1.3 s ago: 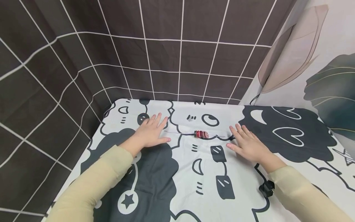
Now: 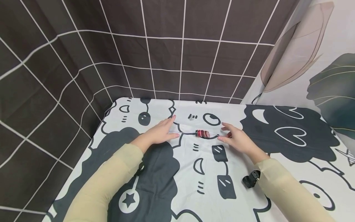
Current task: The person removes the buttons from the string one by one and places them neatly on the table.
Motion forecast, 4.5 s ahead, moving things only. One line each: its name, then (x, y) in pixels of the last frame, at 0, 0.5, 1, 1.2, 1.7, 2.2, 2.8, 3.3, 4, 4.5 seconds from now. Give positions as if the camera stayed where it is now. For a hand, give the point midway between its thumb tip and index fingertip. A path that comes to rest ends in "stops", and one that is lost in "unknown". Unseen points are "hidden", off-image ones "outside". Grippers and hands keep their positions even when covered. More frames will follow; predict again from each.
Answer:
right hand: (223, 130) (219, 132) (217, 133) (216, 133) (215, 134) (213, 134) (210, 133) stops

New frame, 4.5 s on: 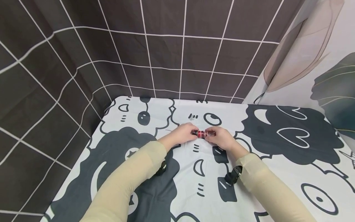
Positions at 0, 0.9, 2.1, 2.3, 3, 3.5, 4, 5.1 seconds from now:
right hand: (208, 135) (206, 136) (204, 131) (203, 131) stops

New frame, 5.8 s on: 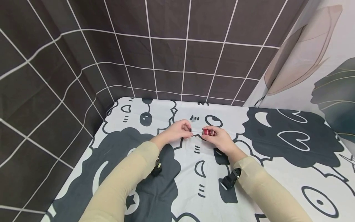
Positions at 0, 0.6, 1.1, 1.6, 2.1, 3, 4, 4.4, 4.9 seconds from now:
black button: (190, 129) (183, 128) (180, 127) (176, 124) (170, 123) (154, 119) (150, 122) stops
left hand: (194, 132) (187, 130) (184, 129) (179, 126) (173, 124) (158, 120) (153, 123) (153, 123) (158, 120)

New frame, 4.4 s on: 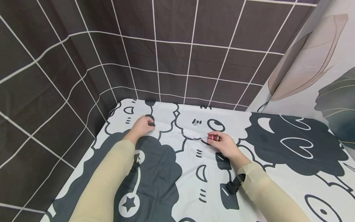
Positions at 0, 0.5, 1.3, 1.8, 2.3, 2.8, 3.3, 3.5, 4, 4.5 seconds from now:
left hand: (155, 125) (161, 122) (177, 125) (184, 127) (197, 132) (204, 137) (208, 136) (209, 138) (205, 139) (202, 139)
right hand: (210, 138) (210, 139) (209, 139) (209, 139) (208, 139) (206, 139) stops

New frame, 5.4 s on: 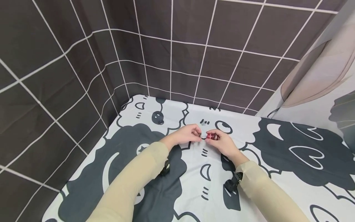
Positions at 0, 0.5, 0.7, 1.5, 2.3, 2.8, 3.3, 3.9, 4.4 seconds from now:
string of stacked buttons: (212, 136) (213, 136) (214, 136) (218, 137) (222, 139) stops
brown button: (200, 134) (197, 133) (194, 133) (183, 127) (172, 123) (170, 125) (169, 125) hidden hidden
left hand: (204, 138) (201, 136) (198, 136) (186, 129) (175, 125) (172, 127) (172, 127) (177, 121) (190, 124)
right hand: (209, 137) (210, 136) (210, 136) (213, 138) (218, 140) stops

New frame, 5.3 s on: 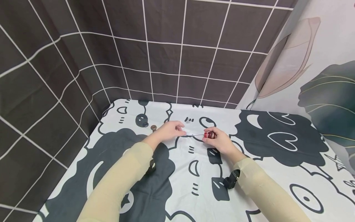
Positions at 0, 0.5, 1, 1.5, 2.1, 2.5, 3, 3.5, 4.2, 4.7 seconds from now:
red button: hidden hidden hidden hidden (201, 134) (197, 133) (187, 131) (178, 127) (171, 125) (165, 123)
left hand: (187, 130) (196, 132) (201, 135) (205, 139) (205, 138) (201, 136) (191, 133) (182, 129) (173, 126) (168, 124)

